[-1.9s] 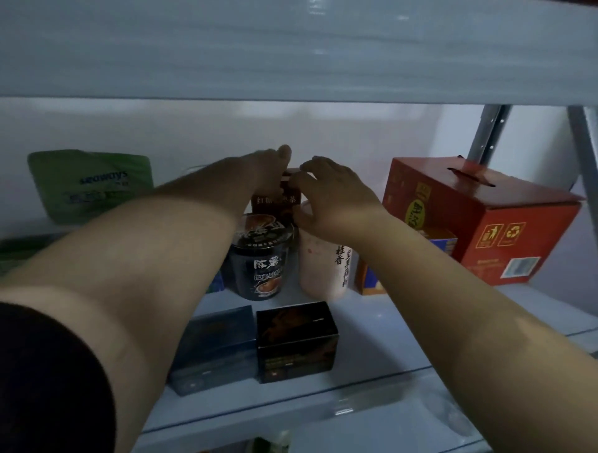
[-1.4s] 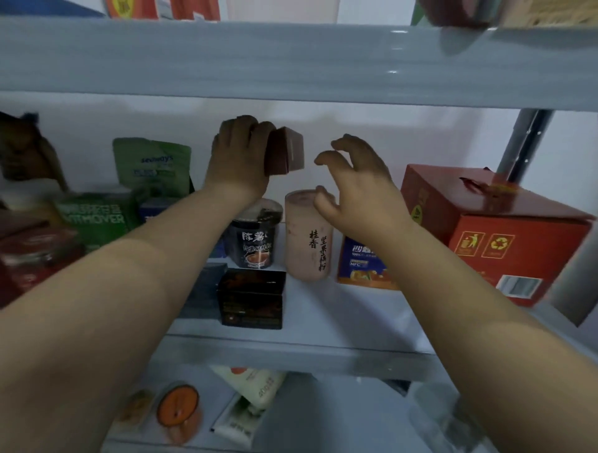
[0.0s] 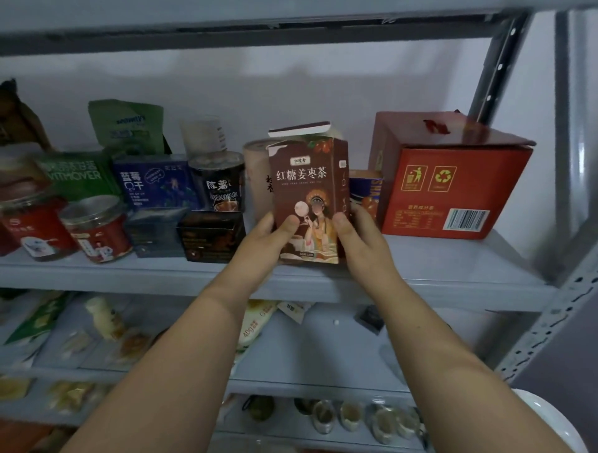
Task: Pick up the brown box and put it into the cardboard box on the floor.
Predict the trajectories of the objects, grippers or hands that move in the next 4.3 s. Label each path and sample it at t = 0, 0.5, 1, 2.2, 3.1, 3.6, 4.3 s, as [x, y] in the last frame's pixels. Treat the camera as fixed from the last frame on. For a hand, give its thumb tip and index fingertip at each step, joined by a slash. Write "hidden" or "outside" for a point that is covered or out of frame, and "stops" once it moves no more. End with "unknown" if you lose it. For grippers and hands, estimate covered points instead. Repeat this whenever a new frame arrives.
brown tea box: [307, 196] [305, 198] [309, 207] [318, 211] [9, 396] outside outside
left hand: [303, 211]/[304, 206] [289, 209]/[295, 206] [263, 199]/[293, 204] [281, 212]/[284, 211] outside outside outside
right hand: [335, 216]/[333, 205] [333, 222]/[327, 202] [315, 232]/[319, 205] [348, 206]/[327, 207] [15, 412]/[34, 347] outside outside

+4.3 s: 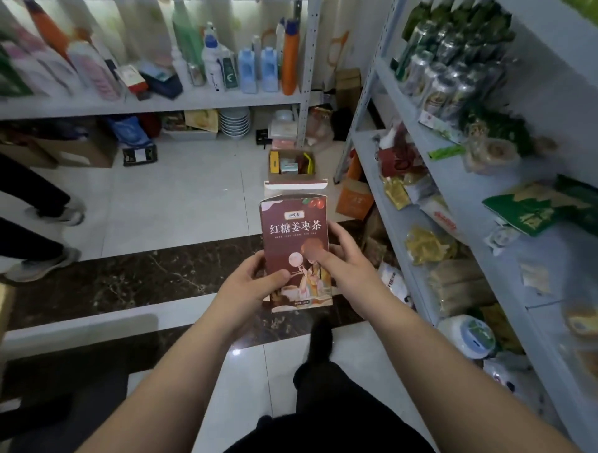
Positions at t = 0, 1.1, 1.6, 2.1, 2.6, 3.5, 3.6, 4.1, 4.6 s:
brown tea box: [296, 248] [272, 97] [297, 80] [296, 113] [297, 151] [304, 159] stops
left hand: [287, 274]/[282, 253] [262, 104]/[262, 95] [285, 88]/[286, 77] [283, 122]/[292, 111] [286, 151]/[290, 148] [281, 174]/[290, 168] stops
right hand: [305, 246]/[319, 216] [273, 93]/[286, 93] [313, 60]/[313, 60] [302, 110]/[301, 101] [301, 145]/[303, 141] [305, 158]/[310, 152] [303, 159]/[308, 152] [299, 162]/[305, 155] [300, 173]/[303, 163]

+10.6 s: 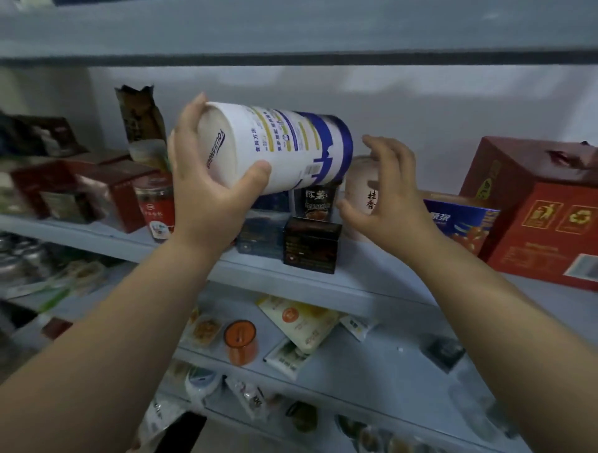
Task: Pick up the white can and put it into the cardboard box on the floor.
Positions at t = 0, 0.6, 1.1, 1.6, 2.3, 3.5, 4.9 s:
white and blue can: [276, 149] [400, 224] [453, 238] [419, 266] [440, 287] [438, 296] outside
left hand: [261, 163]/[205, 107] [426, 196]/[392, 162] [459, 306]/[418, 263] [429, 319]/[388, 280] [437, 354]/[376, 284] [359, 348]/[402, 356] outside
right hand: [338, 199]/[364, 139] [389, 308]/[437, 235] [459, 302]/[436, 274] [460, 301]/[445, 273] [439, 325]/[436, 286] [446, 309]/[439, 279] outside

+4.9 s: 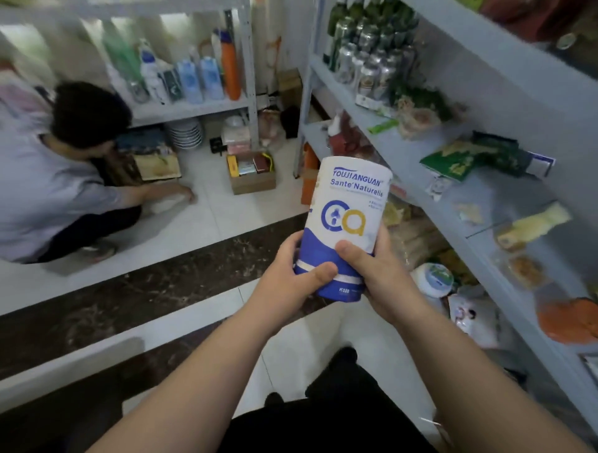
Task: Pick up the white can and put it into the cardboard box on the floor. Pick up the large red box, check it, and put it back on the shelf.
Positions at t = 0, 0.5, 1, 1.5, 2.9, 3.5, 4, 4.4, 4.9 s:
white and blue can: [342, 228] [309, 157] [260, 118] [239, 102] [246, 149] [250, 152] [246, 134] hidden hidden
left hand: [333, 269]/[316, 239] [306, 167]/[295, 175] [256, 122]/[250, 132] [241, 107]/[231, 113] [237, 148]/[236, 151] [243, 158]/[239, 148] [244, 143]/[241, 130] [248, 83]/[249, 62] outside
right hand: [334, 246]/[350, 215] [307, 157]/[312, 146] [257, 121]/[263, 118] [233, 105]/[243, 104] [254, 146]/[255, 144] [255, 162]/[257, 149] [249, 145]/[251, 134] [252, 82]/[257, 67] outside

